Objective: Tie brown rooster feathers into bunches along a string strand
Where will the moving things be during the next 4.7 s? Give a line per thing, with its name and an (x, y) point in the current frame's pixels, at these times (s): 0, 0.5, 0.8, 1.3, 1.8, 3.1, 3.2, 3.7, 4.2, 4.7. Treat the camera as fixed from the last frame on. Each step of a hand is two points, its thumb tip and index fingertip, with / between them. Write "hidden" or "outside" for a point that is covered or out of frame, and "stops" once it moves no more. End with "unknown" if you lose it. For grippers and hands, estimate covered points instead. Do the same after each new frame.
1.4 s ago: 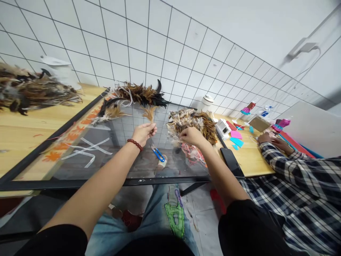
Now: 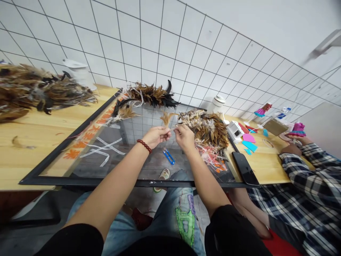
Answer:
small bunch of brown feathers: (166, 120) (165, 123) (172, 126) (160, 117) (167, 122) (172, 125) (173, 125) (164, 119) (165, 121) (174, 127)
left hand: (170, 129)/(168, 130) (170, 131)/(170, 131) (174, 135)/(172, 136) (164, 126)/(164, 127) (171, 132)/(169, 132) (174, 135)/(173, 135) (173, 134)/(172, 134) (167, 128)/(167, 129) (169, 129)/(167, 130) (173, 137)/(171, 137)
right hand: (176, 130)/(174, 130) (172, 129)/(172, 134) (173, 129)/(171, 132) (179, 136)/(176, 134) (179, 132)/(178, 132) (176, 128)/(175, 130) (184, 125)/(182, 125) (181, 134)/(179, 136) (176, 135)/(175, 135) (173, 135)/(170, 135)

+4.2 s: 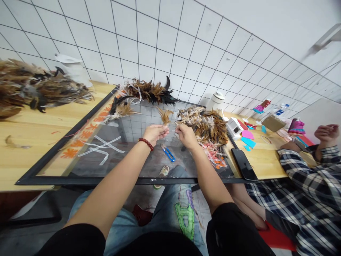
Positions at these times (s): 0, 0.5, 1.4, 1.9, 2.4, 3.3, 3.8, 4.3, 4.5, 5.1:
small bunch of brown feathers: (165, 118) (174, 124) (174, 124) (159, 112) (161, 113) (169, 120) (160, 114) (165, 117) (169, 119) (165, 118)
left hand: (169, 127)/(167, 127) (173, 134)/(171, 134) (172, 131)/(171, 133) (162, 122)/(162, 123) (164, 122)/(164, 124) (169, 128)/(169, 129) (165, 123)/(165, 124) (169, 125)/(166, 128) (172, 128)/(169, 130) (169, 125)/(169, 127)
right hand: (177, 132)/(175, 132) (173, 132)/(171, 132) (178, 128)/(176, 123) (173, 135)/(172, 136) (196, 149)/(193, 147) (172, 129)/(172, 129) (180, 124)/(181, 125) (176, 128)/(176, 129) (173, 128)/(173, 129) (171, 127)/(173, 117)

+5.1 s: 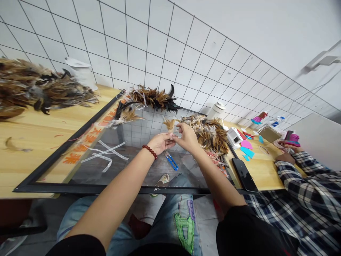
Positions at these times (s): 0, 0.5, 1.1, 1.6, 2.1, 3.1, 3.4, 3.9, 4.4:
small bunch of brown feathers: (169, 126) (158, 121) (158, 120) (172, 126) (184, 136) (168, 119) (173, 126) (177, 126) (161, 121)
left hand: (173, 133)/(173, 135) (164, 128)/(165, 129) (164, 127)/(165, 129) (176, 134)/(176, 135) (182, 145)/(180, 146) (170, 130)/(171, 132) (176, 135)/(176, 136) (177, 135)/(176, 137) (165, 128)/(166, 130)
right hand: (175, 135)/(177, 126) (185, 125)/(183, 125) (186, 132)/(186, 129) (176, 138)/(180, 126) (180, 141)/(180, 143) (179, 146)/(181, 147) (182, 134)/(181, 135) (181, 134)/(180, 136) (174, 148)/(172, 149)

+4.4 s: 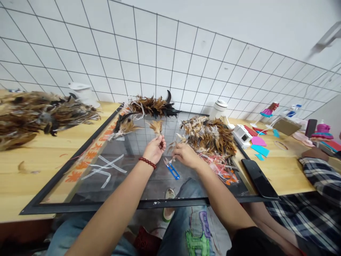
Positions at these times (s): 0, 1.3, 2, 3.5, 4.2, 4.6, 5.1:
small bunch of brown feathers: (157, 128) (169, 129) (165, 128) (166, 131) (169, 133) (173, 134) (165, 130)
left hand: (163, 135)/(163, 136) (172, 138)/(171, 140) (174, 139)/(173, 141) (173, 140)/(172, 142) (174, 142)/(174, 143) (177, 145)/(178, 147) (171, 140)/(172, 141)
right hand: (175, 154)/(173, 156) (177, 142)/(177, 144) (195, 133)/(194, 130) (185, 139)/(185, 136) (181, 138)/(182, 140) (177, 141)/(176, 141) (183, 150)/(183, 146)

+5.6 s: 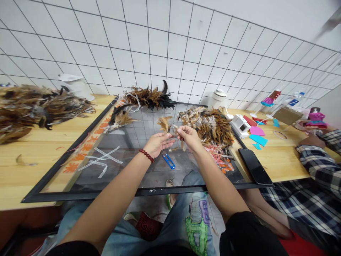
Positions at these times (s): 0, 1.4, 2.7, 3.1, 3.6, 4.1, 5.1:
small bunch of brown feathers: (165, 125) (161, 122) (163, 122) (161, 122) (162, 122) (160, 121) (153, 118)
left hand: (172, 134)/(171, 136) (169, 131)/(167, 134) (171, 132)/(170, 134) (169, 130)/(168, 132) (168, 131)/(169, 133) (167, 130)/(167, 133) (160, 126)/(160, 128)
right hand: (177, 129)/(179, 132) (176, 135)/(174, 135) (170, 137)/(172, 138) (180, 128)/(183, 130) (178, 131)/(179, 132) (177, 136)/(176, 136) (171, 148)/(168, 147)

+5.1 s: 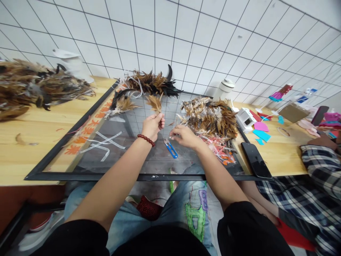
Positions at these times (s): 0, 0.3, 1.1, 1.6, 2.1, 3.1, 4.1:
small bunch of brown feathers: (156, 105) (165, 109) (173, 114) (180, 119) (172, 116) (171, 116) (167, 111)
left hand: (164, 113)/(163, 116) (170, 119)/(169, 122) (177, 125)/(176, 128) (182, 131)/(183, 133) (175, 123)/(175, 124) (175, 125)/(175, 125) (172, 121)/(172, 122)
right hand: (173, 137)/(171, 136) (177, 126)/(173, 126) (180, 122)/(179, 116) (177, 123)/(178, 128) (172, 127)/(176, 112) (178, 120)/(180, 121) (182, 134)/(185, 136)

